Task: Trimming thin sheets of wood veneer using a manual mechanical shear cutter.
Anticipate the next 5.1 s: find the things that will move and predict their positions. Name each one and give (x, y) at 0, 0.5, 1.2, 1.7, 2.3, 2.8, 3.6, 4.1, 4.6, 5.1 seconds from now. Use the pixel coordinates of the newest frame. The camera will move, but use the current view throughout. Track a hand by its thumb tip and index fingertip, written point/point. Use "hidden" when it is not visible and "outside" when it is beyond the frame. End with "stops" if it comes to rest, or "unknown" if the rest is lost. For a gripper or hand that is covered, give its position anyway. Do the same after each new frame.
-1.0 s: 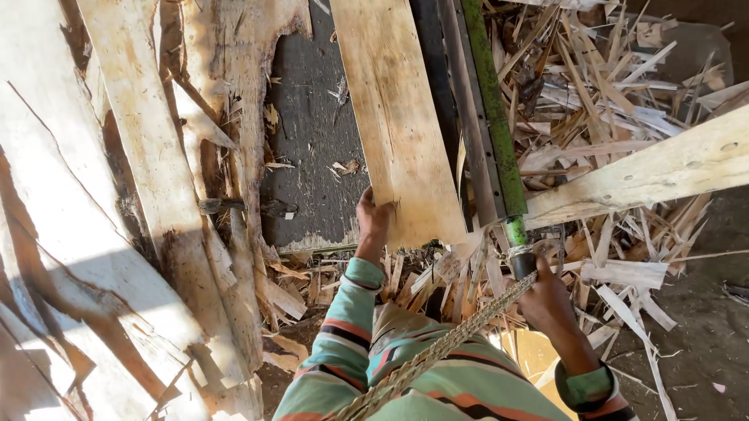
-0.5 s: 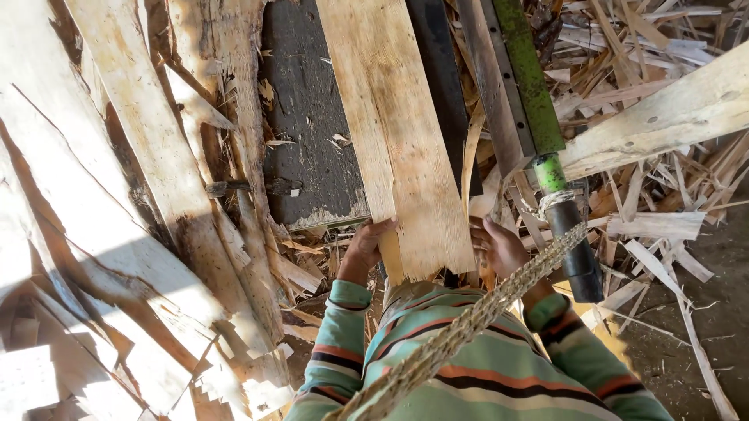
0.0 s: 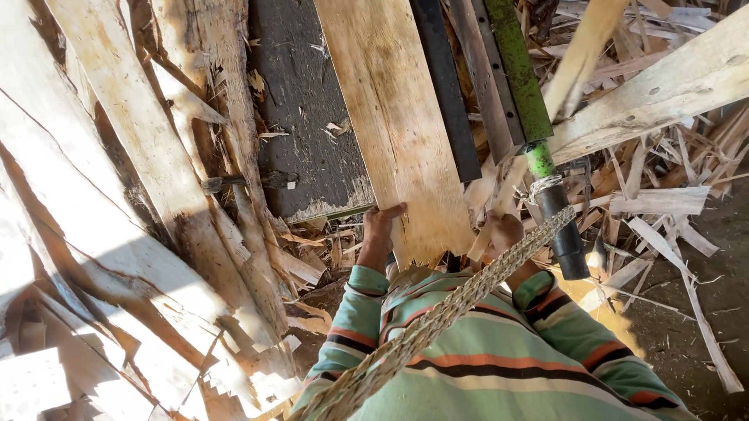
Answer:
long veneer sheet with a ragged pointed end: (390, 105) (361, 82) (234, 82) (242, 139) (112, 187) (174, 75) (398, 69) (392, 56) (395, 11) (399, 31)
green shear blade lever with black handle: (525, 99) (525, 99) (525, 99) (525, 99) (525, 99) (525, 99) (525, 99) (484, 42) (483, 45) (479, 55)
left hand: (403, 206)/(399, 202) (373, 211)/(370, 208) (177, 273)/(164, 262) (272, 159)/(291, 157) (145, 218)/(139, 213) (123, 97)/(119, 81) (416, 197)/(399, 175) (391, 184)/(375, 156) (392, 155)/(382, 127) (398, 161)/(384, 134)
right hand: (490, 215)/(487, 224) (545, 295)/(570, 291) (451, 237)/(451, 231) (470, 242)/(467, 238) (476, 185)/(468, 183) (464, 222)/(456, 221) (486, 223)/(471, 220) (547, 213)/(522, 201) (523, 238)/(531, 204) (509, 227)/(529, 206)

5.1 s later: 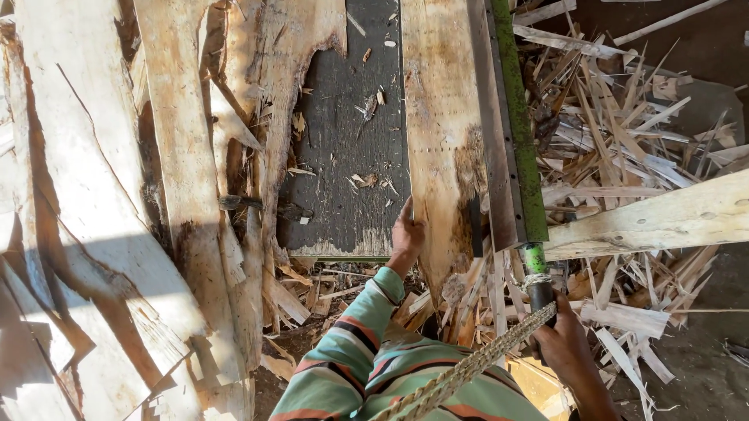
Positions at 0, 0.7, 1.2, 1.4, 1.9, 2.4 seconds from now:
long veneer sheet with a ragged pointed end: (442, 113) (439, 135) (431, 117) (418, 129) (387, 157) (266, 77)
green shear blade lever with black handle: (521, 158) (493, 174) (510, 153) (508, 154) (512, 176) (519, 176)
left hand: (416, 223)/(408, 196) (414, 224)/(403, 199) (419, 189)/(415, 182) (400, 208)/(396, 202) (367, 218)/(366, 211) (381, 182)/(375, 179)
right hand: (520, 312)/(539, 296) (496, 315)/(501, 298) (513, 312)/(530, 292) (522, 320)/(532, 296) (520, 325)/(533, 299) (515, 316)/(532, 304)

